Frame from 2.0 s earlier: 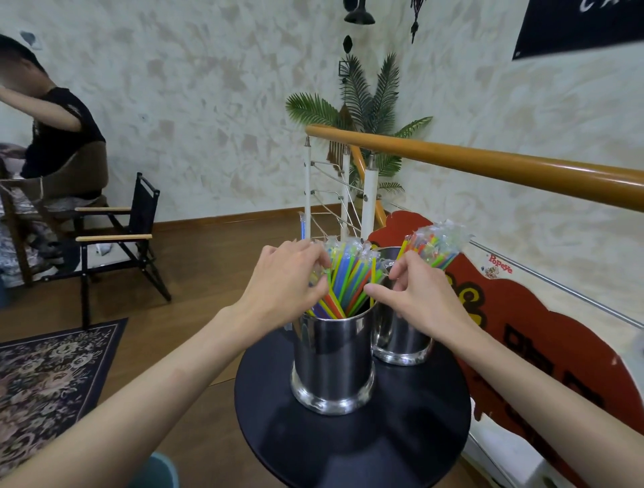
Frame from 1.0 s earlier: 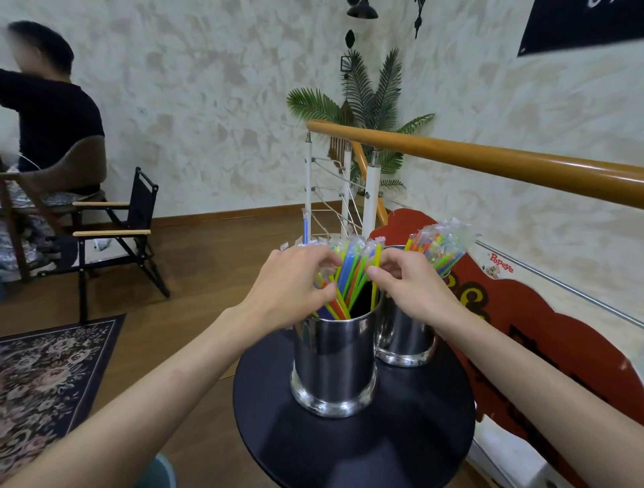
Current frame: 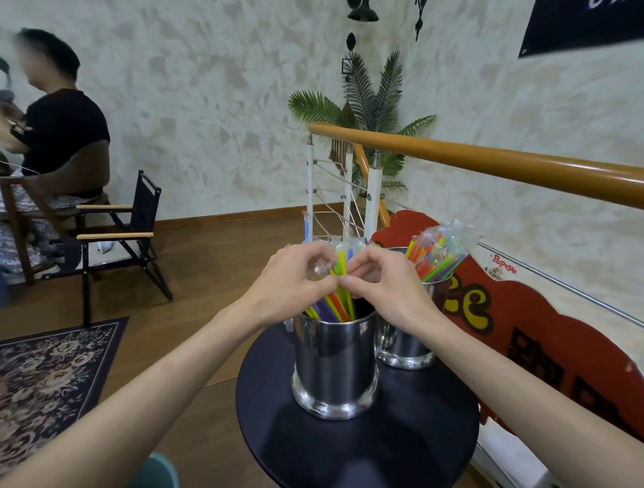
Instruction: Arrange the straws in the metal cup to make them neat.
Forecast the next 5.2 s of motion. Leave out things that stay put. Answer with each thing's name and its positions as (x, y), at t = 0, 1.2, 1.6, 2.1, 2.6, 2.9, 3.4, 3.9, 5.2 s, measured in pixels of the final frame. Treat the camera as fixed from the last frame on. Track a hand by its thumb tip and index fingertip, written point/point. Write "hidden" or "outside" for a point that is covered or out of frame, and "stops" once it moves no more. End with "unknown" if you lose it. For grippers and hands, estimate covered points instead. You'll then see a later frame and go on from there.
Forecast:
left hand: (340, 276)/(338, 271) (334, 271)/(331, 258) (328, 272)/(323, 272) (324, 282)/(323, 279) (326, 281)/(326, 250) (332, 279)/(340, 254) (336, 280)/(342, 265) (351, 271)/(337, 269) (334, 269)/(336, 245)
right hand: (336, 278)/(346, 271) (346, 260)/(350, 262) (353, 279)/(365, 269) (343, 274)/(373, 268) (348, 280)/(360, 278) (341, 285)/(353, 279) (345, 273)/(350, 262) (344, 272)/(346, 264) (337, 276)/(343, 274)

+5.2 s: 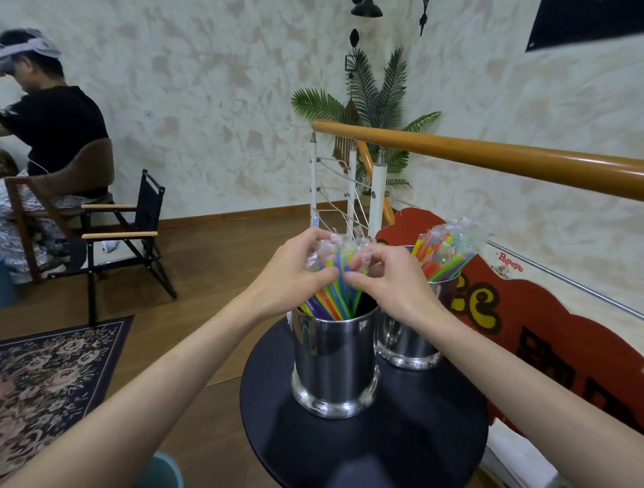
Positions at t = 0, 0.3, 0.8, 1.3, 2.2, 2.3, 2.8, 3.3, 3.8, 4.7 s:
left hand: (340, 268)/(341, 243) (359, 274)/(349, 268) (340, 280)/(331, 284) (330, 279)/(337, 265) (362, 288)/(340, 269) (360, 283)/(341, 270) (335, 268)/(342, 267) (347, 276)/(339, 273) (332, 277)/(333, 274) (335, 268)/(328, 261)
right hand: (342, 275)/(349, 273) (337, 308)/(344, 287) (366, 282)/(387, 249) (369, 271)/(370, 263) (351, 286)/(356, 275) (351, 285)/(352, 272) (347, 275)/(356, 257) (340, 289)/(365, 258) (345, 275)/(364, 249) (338, 283)/(340, 276)

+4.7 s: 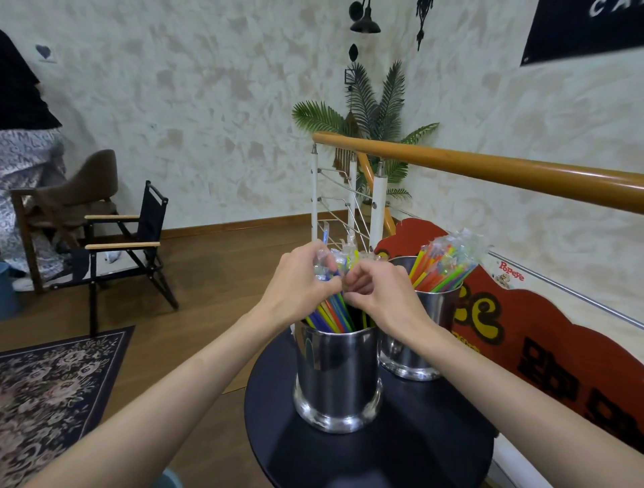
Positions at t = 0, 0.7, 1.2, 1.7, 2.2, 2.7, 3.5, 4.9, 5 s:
bunch of colorful wrapped straws: (335, 297) (341, 296) (345, 294) (342, 294) (333, 295) (349, 294) (342, 298) (335, 303) (335, 305)
blue wrapped straw: hidden (357, 262) (371, 205) (360, 239) (333, 281) hidden hidden hidden hidden
left hand: (340, 279)/(332, 272) (344, 279)/(345, 280) (347, 275)/(341, 280) (330, 276)/(335, 271) (341, 243)/(339, 224) (374, 294)/(342, 298) (334, 289)/(343, 287) (362, 278)/(357, 269) (365, 288)/(356, 283)
right hand: (343, 294)/(344, 287) (357, 256)/(365, 247) (382, 213)/(359, 195) (347, 262)/(368, 289) (334, 314)/(348, 314) (358, 289)/(378, 278) (359, 304)/(368, 306) (347, 299)/(352, 293) (343, 309)/(349, 300)

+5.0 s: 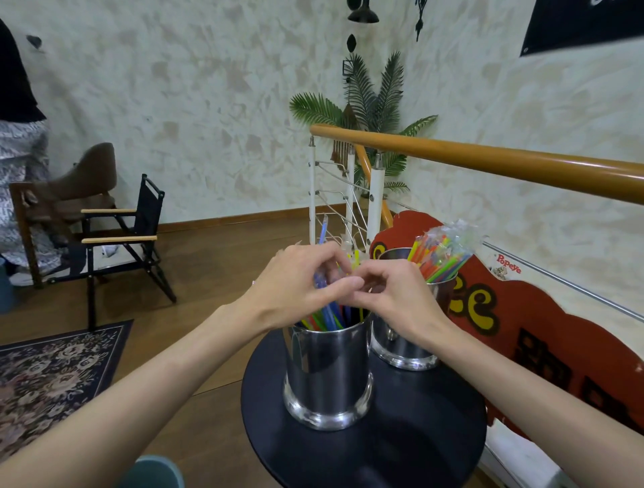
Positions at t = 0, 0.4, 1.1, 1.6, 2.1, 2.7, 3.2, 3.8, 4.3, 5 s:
left hand: (359, 278)/(350, 273) (327, 272)/(319, 270) (334, 283)/(323, 285) (360, 287)/(338, 274) (344, 272)/(333, 269) (329, 257)/(326, 264) (323, 269)/(315, 272) (322, 274)/(317, 253) (324, 275)/(339, 263) (352, 261)/(342, 255)
right hand: (337, 299)/(344, 290) (359, 288)/(380, 265) (343, 282)/(350, 272) (349, 275)/(353, 282) (357, 269)/(362, 263) (350, 285)/(352, 275) (351, 289)/(355, 257) (338, 270)/(355, 277) (358, 267)/(354, 266) (354, 264)/(350, 263)

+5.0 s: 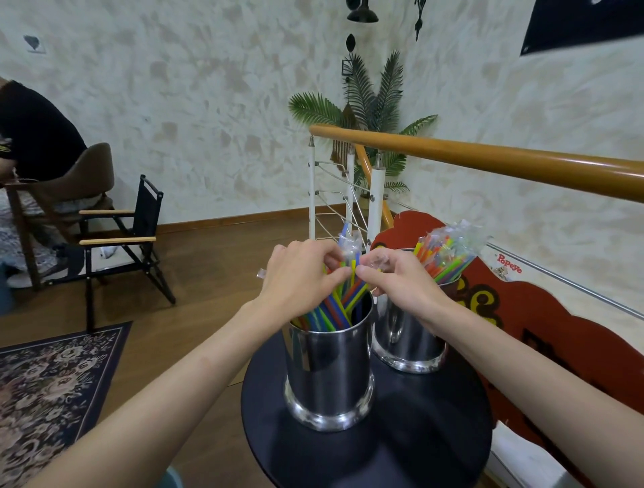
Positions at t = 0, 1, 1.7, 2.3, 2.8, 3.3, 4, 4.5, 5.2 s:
bunch of colorful wrapped straws: (337, 292) (330, 291) (325, 287) (328, 292) (326, 291) (327, 291) (328, 290) (331, 290) (324, 293)
blue wrapped straw: hidden hidden (356, 285) (363, 209) (367, 213) (355, 208) (320, 283) hidden hidden
left hand: (354, 263)/(344, 257) (364, 288)/(336, 271) (327, 253)/(327, 238) (322, 259)/(318, 277) (324, 252)/(325, 266) (326, 256)/(328, 236) (329, 255)/(328, 239) (351, 278)/(330, 257) (332, 271)/(331, 268)
right hand: (357, 265)/(353, 265) (344, 283)/(345, 272) (355, 270)/(347, 268) (372, 199)/(367, 180) (388, 178)/(390, 165) (337, 254)/(350, 277) (384, 241)/(376, 240) (348, 279)/(347, 268) (334, 287)/(333, 274)

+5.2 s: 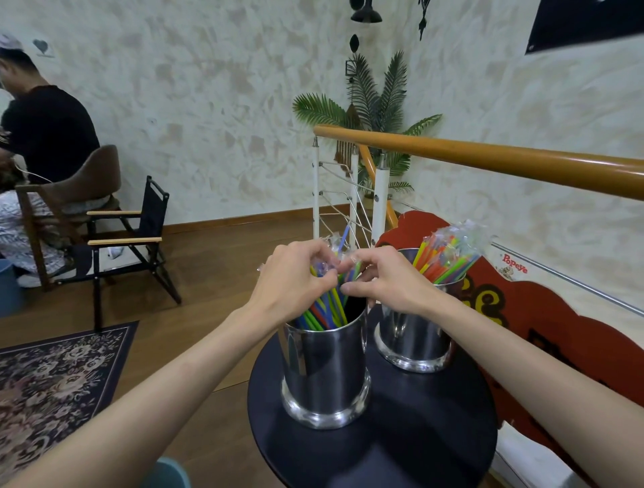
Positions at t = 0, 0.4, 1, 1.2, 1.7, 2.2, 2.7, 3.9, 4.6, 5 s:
bunch of colorful wrapped straws: (330, 292) (330, 291) (328, 291) (328, 290) (329, 289) (328, 290) (320, 290) (331, 290) (339, 288) (346, 286)
blue wrapped straw: hidden hidden (344, 288) (346, 284) (360, 247) (380, 171) (334, 251) hidden hidden hidden
left hand: (338, 270)/(337, 267) (348, 269)/(338, 267) (339, 259)/(334, 266) (340, 255)/(337, 263) (331, 257)/(332, 263) (333, 261)/(333, 252) (334, 211)/(325, 188) (316, 256)/(321, 252) (330, 264)/(306, 238) (321, 283)/(307, 246)
right hand: (340, 286)/(338, 274) (339, 277)/(345, 274) (346, 286)/(354, 273) (340, 291)/(347, 277) (365, 236)/(351, 231) (350, 205)/(352, 223) (324, 283)/(352, 306) (335, 345)/(354, 282) (345, 339)/(362, 256) (346, 340)/(380, 237)

